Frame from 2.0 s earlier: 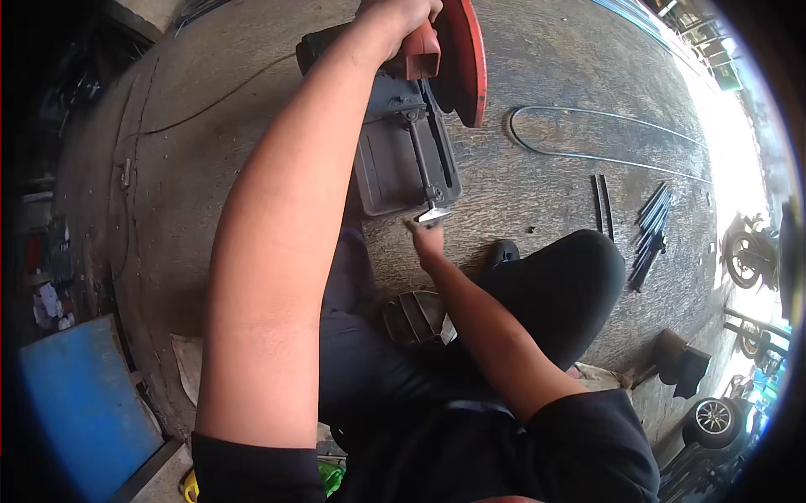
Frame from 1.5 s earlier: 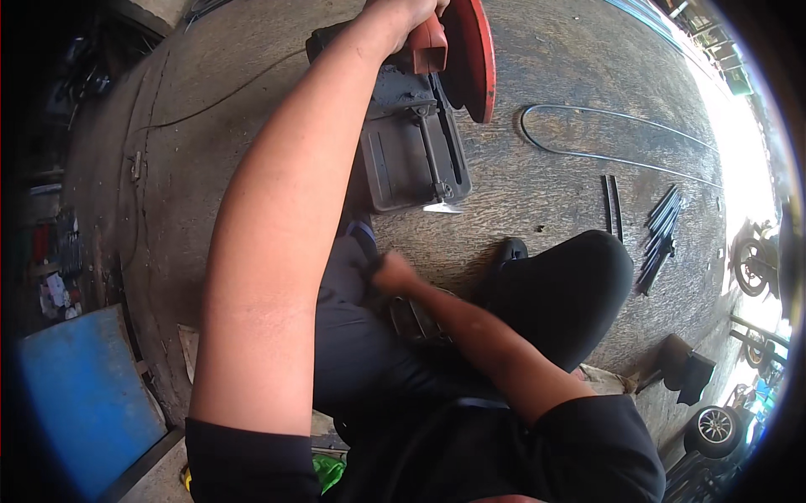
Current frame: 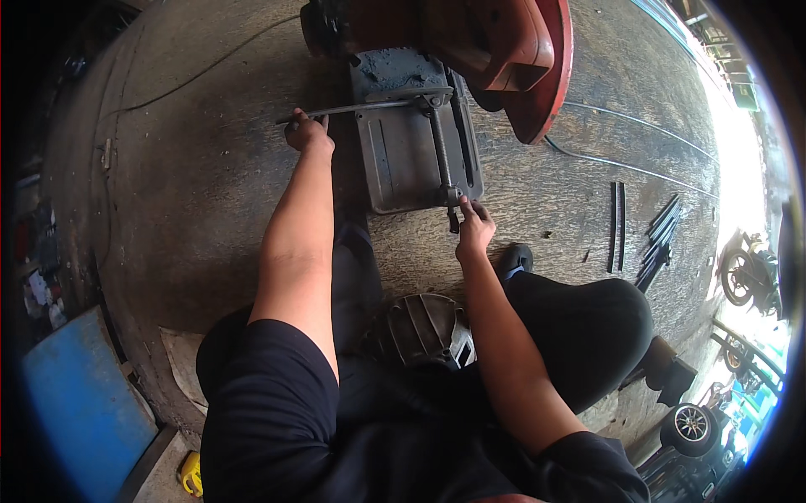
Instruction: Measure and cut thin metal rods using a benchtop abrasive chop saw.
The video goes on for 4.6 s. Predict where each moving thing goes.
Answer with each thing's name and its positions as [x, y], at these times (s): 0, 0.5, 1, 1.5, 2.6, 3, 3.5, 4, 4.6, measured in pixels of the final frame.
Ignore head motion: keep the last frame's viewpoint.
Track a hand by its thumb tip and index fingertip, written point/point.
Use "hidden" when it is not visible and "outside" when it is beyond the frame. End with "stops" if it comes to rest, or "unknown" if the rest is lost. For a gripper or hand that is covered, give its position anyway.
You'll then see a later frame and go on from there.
short straight metal rod: [359, 108] [303, 107] [280, 95] [281, 91] [284, 95] [290, 94] [265, 98] [319, 118] [463, 74]
saw vise screw with T-handle: [453, 219] [450, 212] [452, 218] [453, 206] [452, 218] [452, 223] [463, 237] stops
left hand: [296, 111]/[295, 115] [247, 87]/[248, 98] [234, 57]/[232, 65] [240, 57]/[238, 64] [255, 59]/[249, 70] [261, 58]/[252, 69] [200, 61]/[210, 66] [138, 93]/[170, 97] [287, 39]/[285, 29]
right hand: [461, 200]/[466, 201] [450, 198]/[448, 193] [449, 195]/[440, 204] [450, 199]/[463, 178] [454, 231]/[469, 183] [448, 233]/[472, 190] [383, 221]/[391, 182] [406, 154]/[371, 87] [567, 123]/[522, 94]

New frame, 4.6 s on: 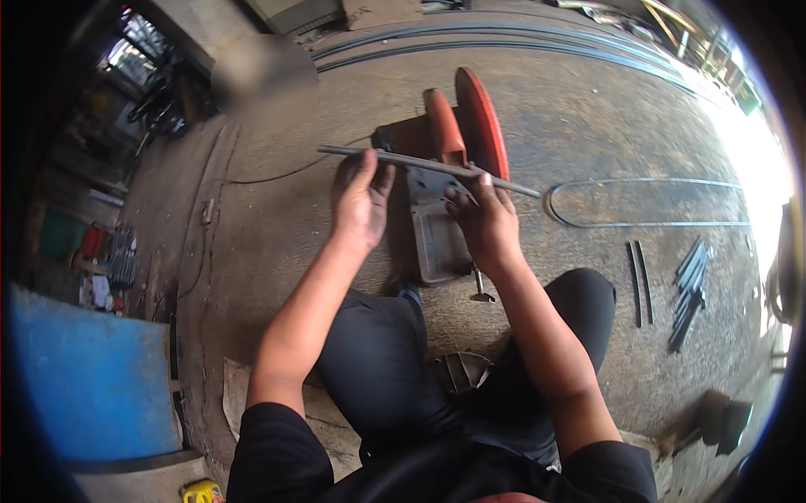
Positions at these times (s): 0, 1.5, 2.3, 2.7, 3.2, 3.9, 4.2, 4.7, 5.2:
red abrasive chop saw: [453, 138] [465, 145] [457, 147] [452, 148] [454, 147] [459, 147] [478, 146] [469, 149] [455, 148]
short straight metal rod: [431, 165] [519, 208] [525, 214] [529, 211] [526, 213] [536, 206] [552, 255] [558, 248] [564, 260]
left hand: [365, 154]/[364, 150] [434, 112]/[424, 113] [425, 104]/[409, 107] [419, 104]/[402, 109] [424, 104]/[410, 106] [440, 104]/[418, 91] [459, 131]/[473, 104] [438, 143]/[445, 139] [416, 119]/[429, 112]
right hand: [486, 174]/[469, 169] [510, 209]/[502, 216] [502, 210]/[500, 204] [507, 209]/[506, 200] [502, 211]/[500, 202] [522, 215]/[508, 199] [542, 251]/[535, 234] [553, 249]/[555, 238] [581, 233]/[585, 225]

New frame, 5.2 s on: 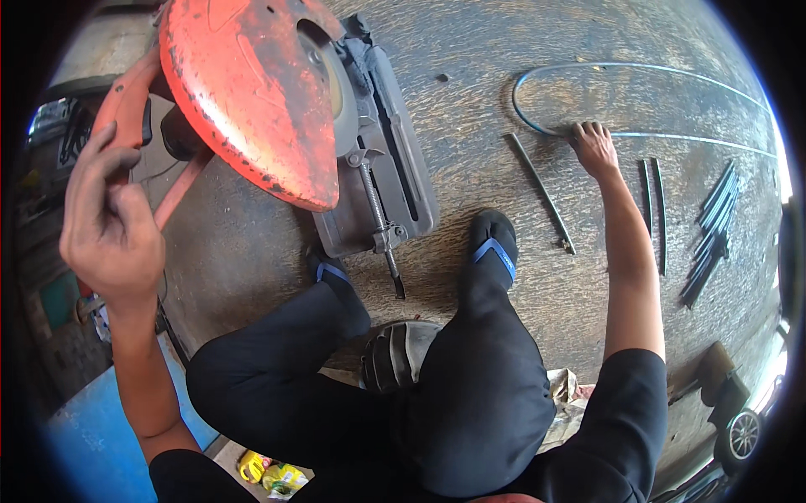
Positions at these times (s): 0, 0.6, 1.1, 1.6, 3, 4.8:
red abrasive chop saw: [258, 107] [280, 119] [262, 125] [262, 125] [242, 110] [277, 96]
long U-bent metal rod: [515, 97] [513, 157] [372, 213] [334, 229] [271, 222] [278, 211]
left hand: [114, 185]/[126, 147] [125, 181]/[130, 141] [418, 232]/[451, 226] [386, 239]/[408, 242] [314, 218]/[327, 219] [314, 215]/[322, 211]
right hand: [569, 140]/[576, 127] [575, 198]/[584, 197] [468, 236]/[485, 227] [555, 231]/[577, 223] [197, 92]/[177, 9] [153, 3]/outside

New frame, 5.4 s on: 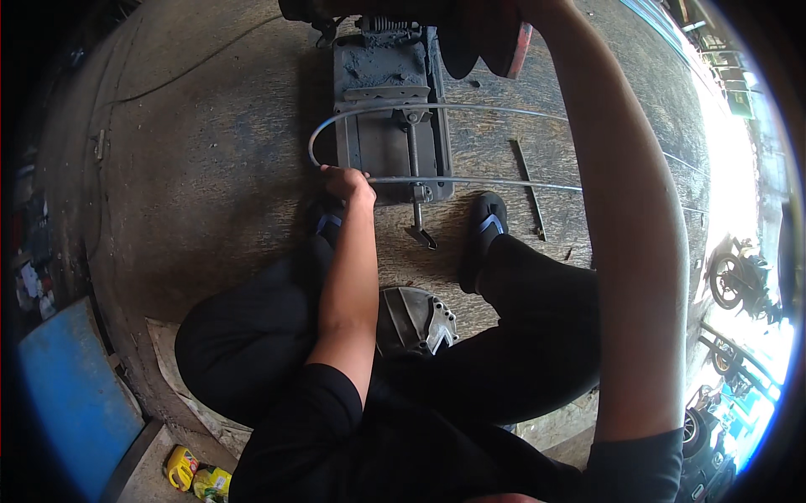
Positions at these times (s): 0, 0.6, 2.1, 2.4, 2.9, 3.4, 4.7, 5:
red abrasive chop saw: [453, 31] [451, 30] [442, 58] [443, 66] [430, 74] [428, 76] hidden [428, 77]
saw vise screw with T-handle: [423, 238] [423, 238] [416, 231] [419, 232] [421, 233] [424, 232] [416, 221] [416, 216]
left hand: [321, 164]/[346, 166] [320, 157]/[338, 156] [408, 220]/[406, 218] [421, 227]/[411, 216] [410, 227]/[414, 226] [407, 217]/[416, 216] [419, 221]/[409, 213] [422, 209]/[426, 207]
right hand: outside outside [486, 61]/[521, 24] [462, 68]/[519, 23] [479, 60]/[519, 23] [482, 60]/[521, 24] unknown

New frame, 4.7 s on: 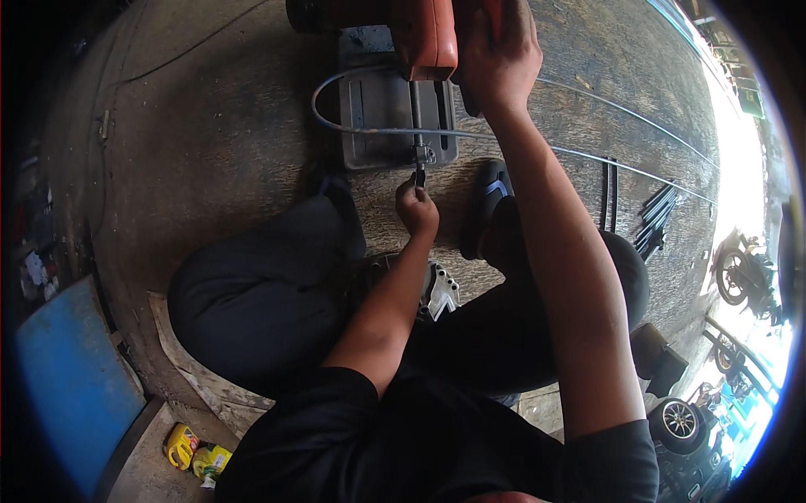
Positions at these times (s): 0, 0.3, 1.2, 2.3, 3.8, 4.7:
red abrasive chop saw: hidden [429, 38] [430, 42] [424, 83] stops
left hand: [422, 186]/[413, 178] [426, 174]/[430, 173] [435, 175]/[431, 176] [436, 179]/[415, 173] [452, 165]/[450, 143] [416, 163]/[424, 163]

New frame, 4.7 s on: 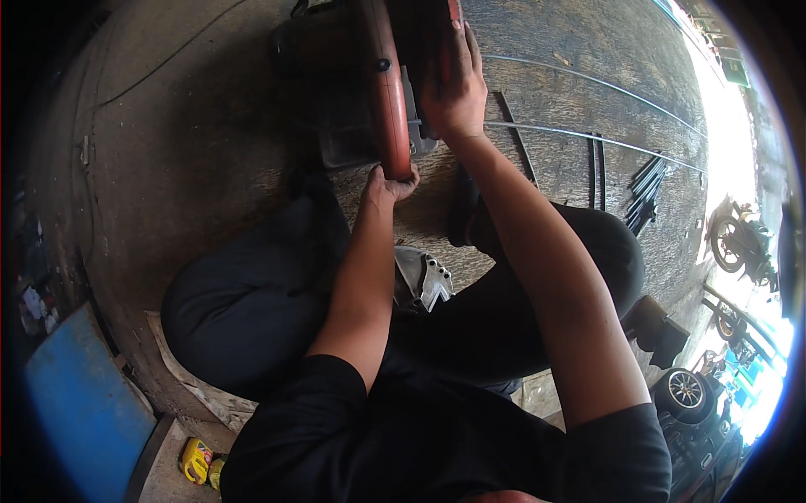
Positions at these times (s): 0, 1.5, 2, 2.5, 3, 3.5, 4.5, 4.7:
red abrasive chop saw: [393, 69] [398, 44] [398, 56] stops
long U-bent metal rod: [504, 124] [504, 124] [504, 124] [504, 124] [504, 124] [296, 101] stops
left hand: [397, 155]/[404, 154] [421, 165]/[420, 164] [389, 152]/[395, 157] [368, 159]/[382, 152] [357, 153]/[361, 154] [300, 111]/[312, 121] [292, 103]/[300, 109] [292, 100]/[303, 109]
right hand: [428, 59]/[456, 23] outside [496, 96]/[489, 97] [433, 158]/[418, 159] [431, 163]/[406, 163] [419, 155]/[400, 162] [406, 160]/[392, 162] [425, 156]/[397, 158]

